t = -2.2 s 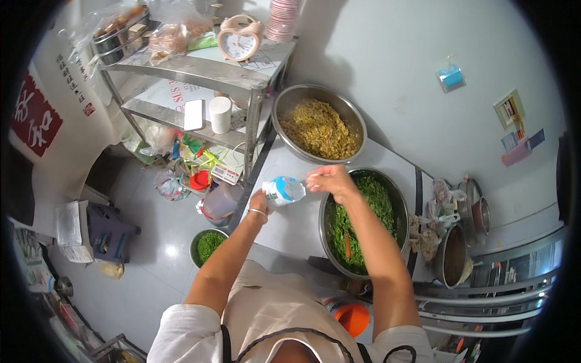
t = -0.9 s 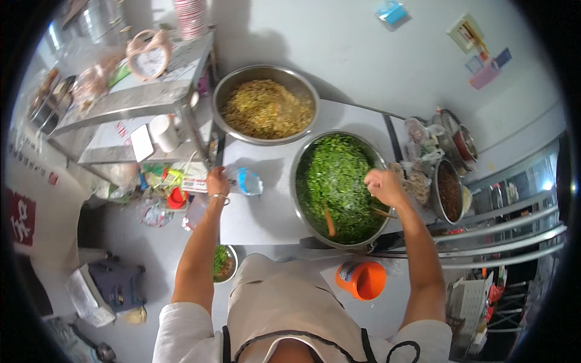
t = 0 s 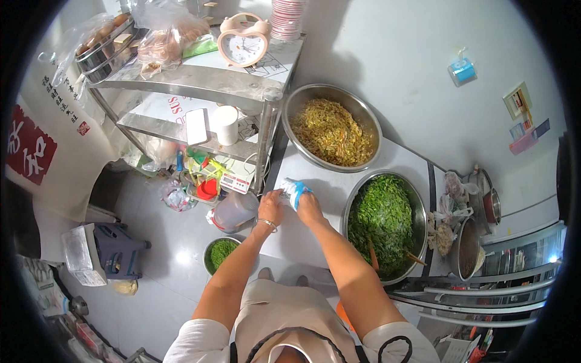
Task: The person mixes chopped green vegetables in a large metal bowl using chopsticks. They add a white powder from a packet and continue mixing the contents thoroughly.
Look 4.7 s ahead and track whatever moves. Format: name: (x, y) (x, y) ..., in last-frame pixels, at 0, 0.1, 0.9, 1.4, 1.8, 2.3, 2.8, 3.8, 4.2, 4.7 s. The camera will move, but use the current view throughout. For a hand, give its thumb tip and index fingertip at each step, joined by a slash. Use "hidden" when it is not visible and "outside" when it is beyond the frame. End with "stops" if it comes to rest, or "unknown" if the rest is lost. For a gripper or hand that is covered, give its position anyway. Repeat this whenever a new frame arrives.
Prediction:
left hand: (277, 205)/(281, 191) (278, 207)/(282, 191) (280, 200)/(280, 183) (280, 212)/(279, 195) (277, 216)/(275, 200) (269, 224)/(267, 208) (251, 237)/(245, 223) (437, 230)/(429, 218) (418, 189)/(425, 192) (356, 255)/(351, 246)
right hand: (297, 201)/(295, 196) (298, 200)/(294, 195) (334, 184)/(333, 183) (425, 206)/(421, 202) (423, 220)/(420, 218) (416, 215)/(412, 213) (312, 190)/(311, 188) (440, 219)/(422, 211) (433, 213)/(422, 214) (405, 266)/(408, 254)

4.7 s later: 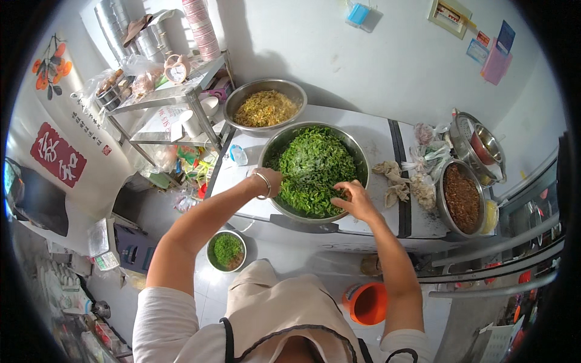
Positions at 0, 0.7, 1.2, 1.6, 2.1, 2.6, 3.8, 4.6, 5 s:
pair of wooden chopsticks: (343, 191) (362, 166) (361, 166) (351, 149) (351, 148) (349, 144) (359, 162) (356, 179) (348, 161)
wooden-handled mixing utensil: hidden (279, 138) (285, 141) (289, 143) (292, 147) hidden hidden hidden (288, 147)
left hand: (274, 190)/(272, 185) (264, 147)/(263, 147) (278, 156)/(275, 156) (275, 152)/(272, 154) (287, 153)/(281, 154) (289, 150)/(288, 150) (275, 153)/(275, 152) (275, 163)/(267, 163) (275, 147)/(272, 143)
right hand: (334, 200)/(339, 189) (379, 157)/(374, 163) (372, 162)/(367, 165) (361, 145)/(357, 154) (355, 143)/(350, 149) (355, 139)/(349, 143) (365, 157)/(361, 163) (363, 172)/(357, 179) (357, 144)/(354, 155)

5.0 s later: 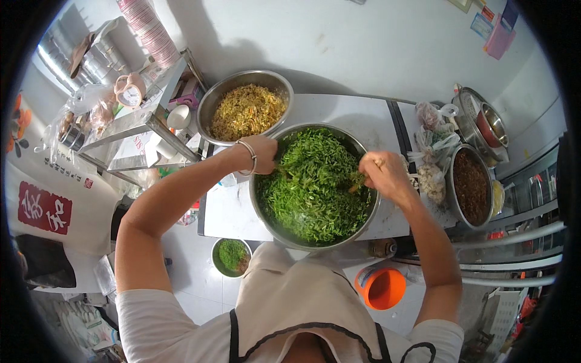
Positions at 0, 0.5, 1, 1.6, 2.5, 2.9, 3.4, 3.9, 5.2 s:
pair of wooden chopsticks: (359, 183) (358, 189) (358, 214) (353, 183) (356, 207) (352, 204) (355, 219) (355, 182) (356, 171)
wooden-handled mixing utensil: (281, 170) hidden hidden (282, 172) (277, 188) (286, 206) (286, 195) (287, 182) hidden
left hand: (265, 170)/(260, 164) (272, 181)/(265, 179) (260, 199)/(256, 197) (272, 170)/(263, 169) (266, 181)/(257, 178) (281, 206)/(272, 205) (268, 212)/(264, 208) (280, 180)/(269, 185) (281, 180)/(271, 183)
right hand: (367, 159)/(364, 172) (364, 170)/(359, 178) (365, 198)/(361, 204) (368, 158)/(364, 169) (369, 181)/(364, 189) (363, 186)/(357, 194) (364, 200)/(362, 209) (366, 165)/(358, 176) (361, 155)/(354, 167)

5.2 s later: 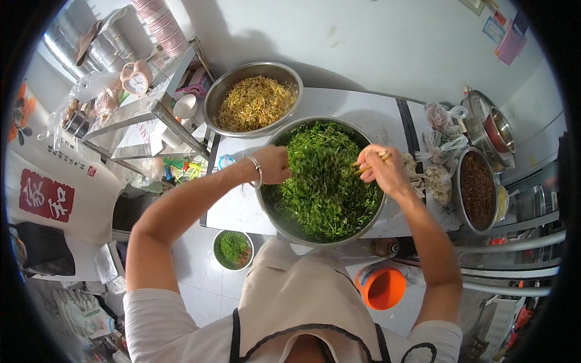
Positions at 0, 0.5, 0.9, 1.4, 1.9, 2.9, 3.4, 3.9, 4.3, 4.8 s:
pair of wooden chopsticks: (363, 167) (357, 204) (364, 164) (378, 153) (355, 200) (361, 179) (385, 175) (352, 189) (360, 214) (361, 174)
wooden-handled mixing utensil: hidden hidden (295, 176) hidden hidden (295, 200) (295, 191) (294, 179) (296, 184) (299, 189)
left hand: (287, 173)/(276, 176) (278, 209)/(274, 209) (289, 176)/(279, 178) (271, 146)/(271, 143) (279, 207)/(276, 212) (292, 195)/(284, 199) (281, 179)/(270, 175) (280, 174)/(268, 173) (272, 196)/(268, 189) (294, 187)/(285, 190)
right hand: (369, 150)/(361, 163) (364, 190)/(358, 195) (372, 147)/(363, 157) (382, 146)/(383, 149) (359, 188)/(353, 192) (366, 163)/(359, 172) (389, 158)/(389, 167) (370, 175)/(362, 183) (371, 197)/(366, 204) (368, 161)/(360, 168)

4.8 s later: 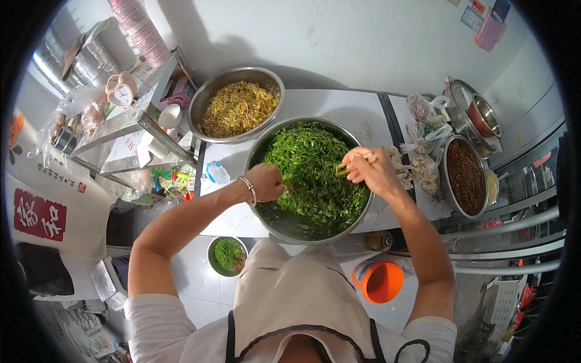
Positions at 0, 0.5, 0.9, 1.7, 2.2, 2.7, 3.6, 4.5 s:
pair of wooden chopsticks: (347, 169) (361, 148) (351, 176) (347, 163) (357, 149) (347, 154) (343, 141) (338, 147)
wooden-handled mixing utensil: (287, 189) (279, 142) hidden hidden (264, 163) (275, 170) (269, 150) hidden
left hand: (282, 187)/(273, 191) (260, 164)/(261, 160) (258, 185)/(249, 185) (265, 177)/(258, 177) (255, 176)/(249, 175) (269, 173)/(260, 178) (259, 160)/(250, 164) (275, 164)/(267, 163)
right hand: (352, 155)/(346, 164) (365, 143)/(365, 147) (358, 164)/(352, 173) (351, 151)/(346, 158) (364, 141)/(360, 147) (350, 143)/(344, 152) (354, 133)/(350, 140) (345, 141)/(342, 149)

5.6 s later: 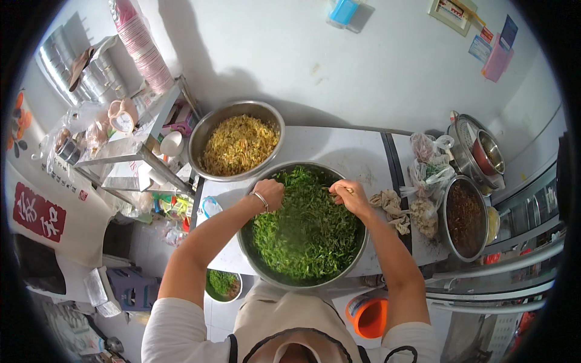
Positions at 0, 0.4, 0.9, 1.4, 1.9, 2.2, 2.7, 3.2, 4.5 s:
pair of wooden chopsticks: (334, 191) (355, 204) (336, 203) (355, 222) (340, 208) (355, 227) (340, 214) (351, 230) (341, 226)
left hand: (276, 197)/(269, 198) (247, 211)/(245, 207) (265, 209)/(255, 211) (245, 218)/(243, 214) (263, 211)/(254, 212) (243, 219)/(241, 211) (263, 218)/(256, 221) (247, 222)/(237, 221) (266, 231)/(259, 233)
right hand: (340, 186)/(336, 190) (364, 207)/(361, 208) (337, 194)/(331, 201) (360, 208)/(355, 215) (342, 195)/(336, 202) (360, 212)/(358, 220) (343, 201)/(337, 208) (357, 216)/(353, 222) (347, 215)/(340, 221)

